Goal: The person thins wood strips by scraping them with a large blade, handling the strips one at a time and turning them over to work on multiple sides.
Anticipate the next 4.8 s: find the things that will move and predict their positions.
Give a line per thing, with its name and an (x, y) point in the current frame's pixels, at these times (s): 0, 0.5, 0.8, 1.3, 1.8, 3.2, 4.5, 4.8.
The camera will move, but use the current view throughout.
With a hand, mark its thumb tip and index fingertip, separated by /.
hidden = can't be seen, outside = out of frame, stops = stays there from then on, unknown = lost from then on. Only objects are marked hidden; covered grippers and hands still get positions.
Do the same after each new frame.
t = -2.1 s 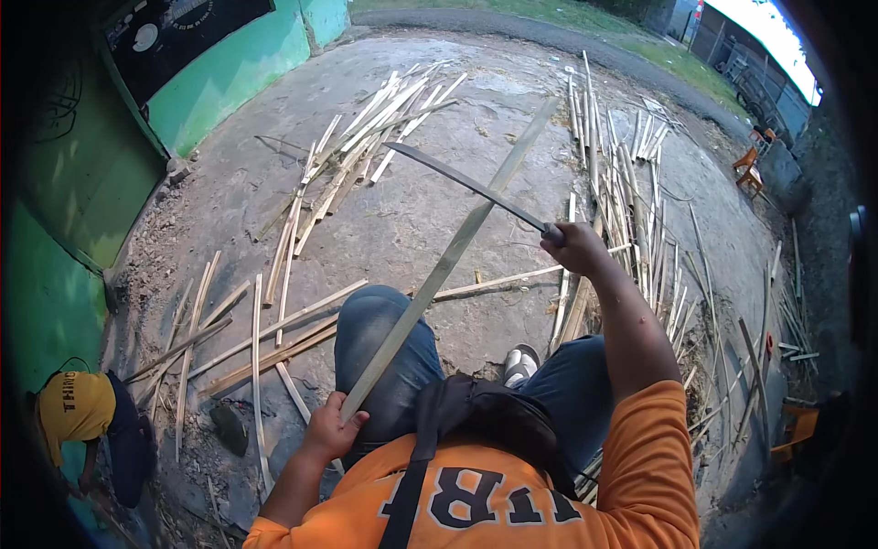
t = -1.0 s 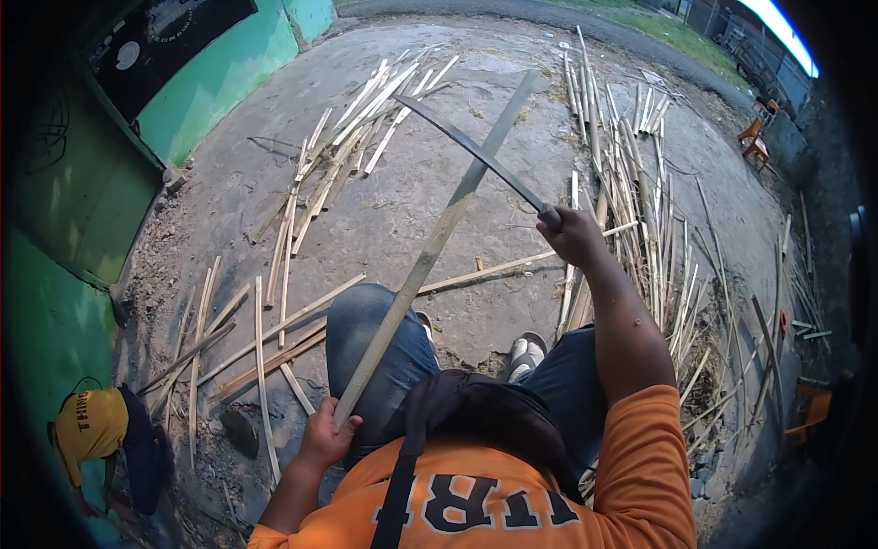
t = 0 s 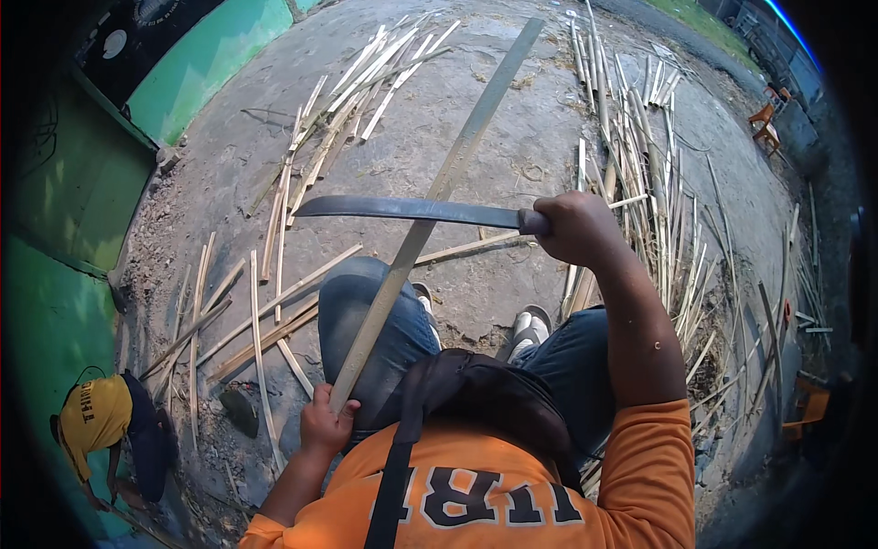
long steel machete: (436, 210) (430, 209) (476, 140) (463, 168) (484, 136) (407, 233) (433, 179) (455, 151)
long flat bamboo strip: (438, 195) (440, 191) (440, 199) (438, 210) (436, 188) (429, 189) (426, 193) (423, 205)
right hand: (542, 222)/(548, 221) (534, 219)/(546, 220) (544, 202)/(554, 201) (556, 214)/(560, 211) (548, 206)/(559, 203) (500, 251)/(517, 227) (519, 217)/(543, 203) (537, 200)/(561, 194)

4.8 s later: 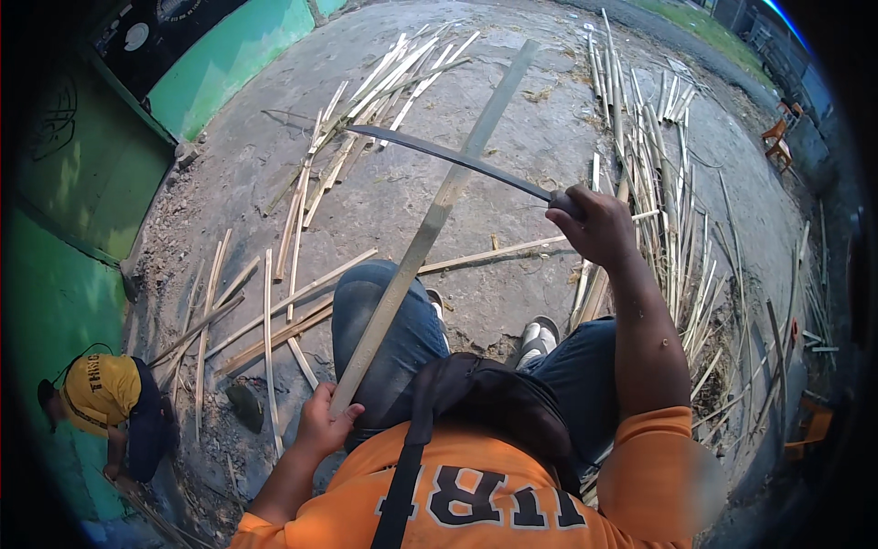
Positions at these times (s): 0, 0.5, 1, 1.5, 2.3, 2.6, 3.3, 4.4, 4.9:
long steel machete: (471, 162) (542, 89) (444, 175) (438, 194) (428, 218) (424, 210) (435, 199) (420, 215) (427, 193)
long flat bamboo strip: (438, 213) (439, 211) (450, 193) (446, 204) (443, 209) (443, 206) (448, 205) (450, 201) (452, 195)
left hand: (365, 405)/(345, 395) (353, 398)/(346, 396) (346, 391)/(351, 407) (359, 395)/(354, 407) stops
right hand: (548, 211)/(571, 206) (600, 183)/(611, 183) (536, 225)/(564, 207) (515, 235)/(542, 221) (512, 246)/(529, 230) (512, 240)/(532, 226) (519, 235)/(543, 224) (509, 242)/(534, 226) (515, 231)/(542, 218)

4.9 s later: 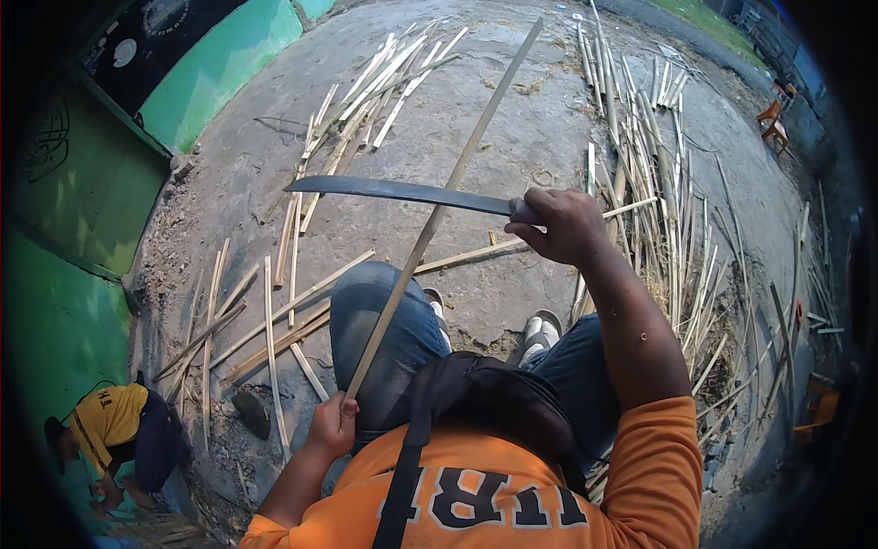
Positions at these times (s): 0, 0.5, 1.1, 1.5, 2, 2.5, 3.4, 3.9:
long steel machete: (418, 192) (426, 170) (431, 166) (418, 188) (426, 178) (431, 175) (467, 127) (498, 112)
right hand: (509, 226)/(536, 212) (516, 213)/(543, 204) (519, 213)/(545, 200) (513, 213)/(536, 205) (532, 198)/(544, 197) (535, 195)/(549, 193) (562, 179)/(573, 181) (578, 176)/(587, 175)

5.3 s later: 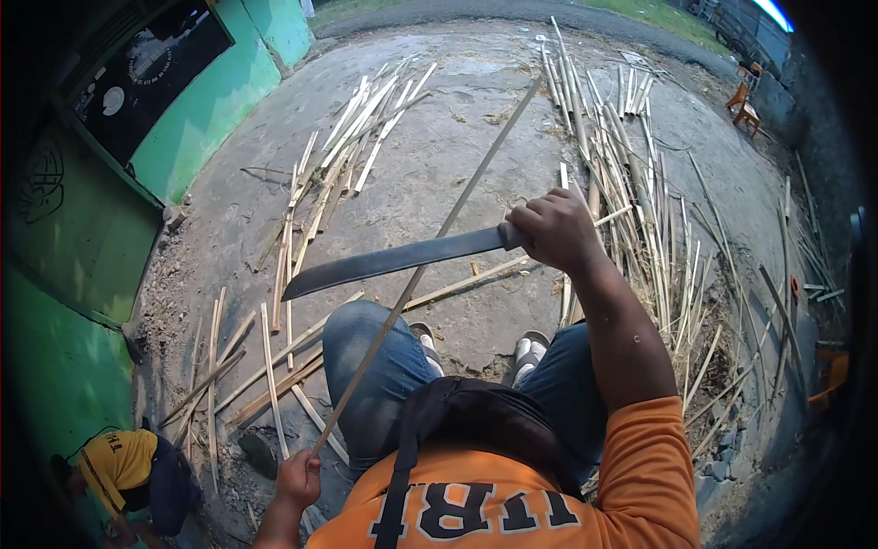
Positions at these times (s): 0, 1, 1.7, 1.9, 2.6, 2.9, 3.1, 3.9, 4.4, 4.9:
long steel machete: (418, 254) (597, 113) (433, 112) (420, 132) (399, 156) (393, 200) (469, 131) (414, 192) (444, 173) (529, 141)
long flat bamboo strip: (428, 257) (240, 167) (244, 136) (279, 114) (241, 215) (275, 283) (331, 310) (433, 259) (426, 240) (437, 217)
left hand: (319, 456)/(316, 462) (248, 301)/(279, 311) (333, 206)/(380, 198) (377, 200)/(412, 210) (195, 259)/(131, 227) (183, 289)/(178, 260) (250, 339)/(241, 323) (352, 392)/(339, 395) (346, 370)/(337, 380) (354, 339)/(341, 351)
right hand: (506, 222)/(525, 221) (564, 170)/(576, 184) (459, 226)/(463, 217) (451, 258)/(459, 244) (485, 259)/(483, 239) (493, 261)/(486, 246) (536, 215)/(539, 201) (501, 251)/(513, 240) (521, 240)/(533, 232) (566, 220)/(575, 215)

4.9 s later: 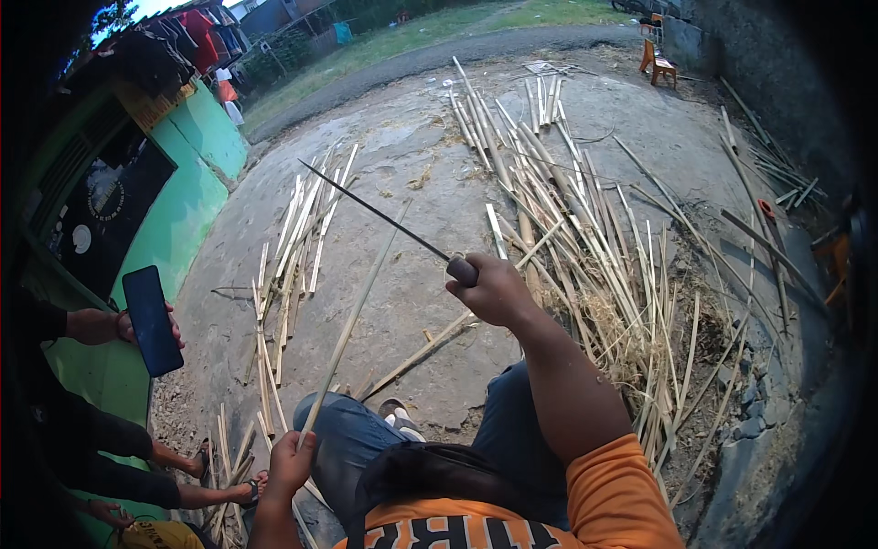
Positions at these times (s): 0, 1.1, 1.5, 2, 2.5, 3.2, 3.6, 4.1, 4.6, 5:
long steel machete: (394, 224) (390, 280) (385, 274) (400, 257) (398, 258) (400, 260) (438, 224) (416, 231) (427, 221) (424, 232)
long flat bamboo strip: (357, 310) (404, 252) (401, 234) (396, 225) (388, 220) (384, 208) (455, 225) (458, 205) (440, 213) (428, 202)
left hand: (314, 431)/(311, 442) (341, 367)/(330, 389) (339, 359)/(333, 384) (329, 348)/(324, 372) (313, 340)/(308, 361) (308, 330)/(304, 352) (372, 329)/(351, 348) (374, 322)/(362, 342) (356, 325)/(346, 344) (350, 317)/(342, 339)
right hand: (451, 282)/(464, 272) (470, 296)/(473, 296) (473, 296)/(471, 294) (472, 293)/(477, 291) (463, 306)/(472, 299) (463, 292)/(476, 292) (484, 273)/(493, 277) (479, 277)/(489, 275) (481, 273)/(494, 277) (481, 275)/(493, 282)

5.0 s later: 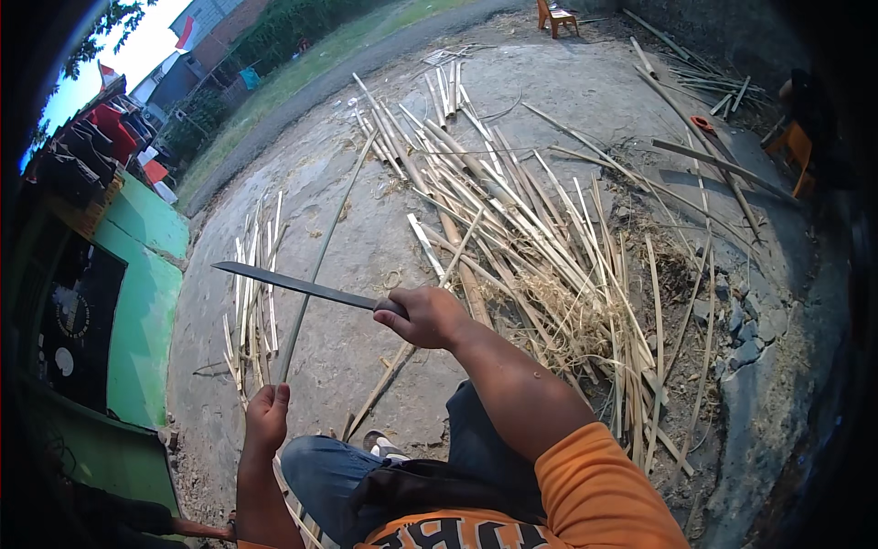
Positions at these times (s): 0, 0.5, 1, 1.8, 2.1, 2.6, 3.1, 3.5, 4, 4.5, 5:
long steel machete: (316, 290) (321, 284) (292, 312) (294, 309) (312, 274) (296, 310) (301, 305) (297, 305) (304, 307) (310, 298) (332, 265)
long flat bamboo strip: (322, 253) (321, 259) (320, 245) (319, 254) (320, 272) (304, 264) (327, 279) (323, 284) (326, 288) stops
left hand: (286, 381)/(288, 401) (282, 379)/(284, 401) (283, 388)/(283, 408) (278, 395)/(278, 416) (277, 405)/(276, 421) (271, 400)/(272, 418) (282, 414)/(279, 434) (282, 417)/(275, 437) stops
right hand: (379, 313)/(399, 311) (378, 314)/(396, 311) (369, 326)/(386, 316) (372, 324)/(389, 314) (379, 306)/(395, 301) (374, 322)/(390, 314) (381, 316)/(399, 310) (380, 318)/(395, 311) (380, 319)/(397, 311) (387, 313)/(405, 304) (403, 299)/(414, 294)

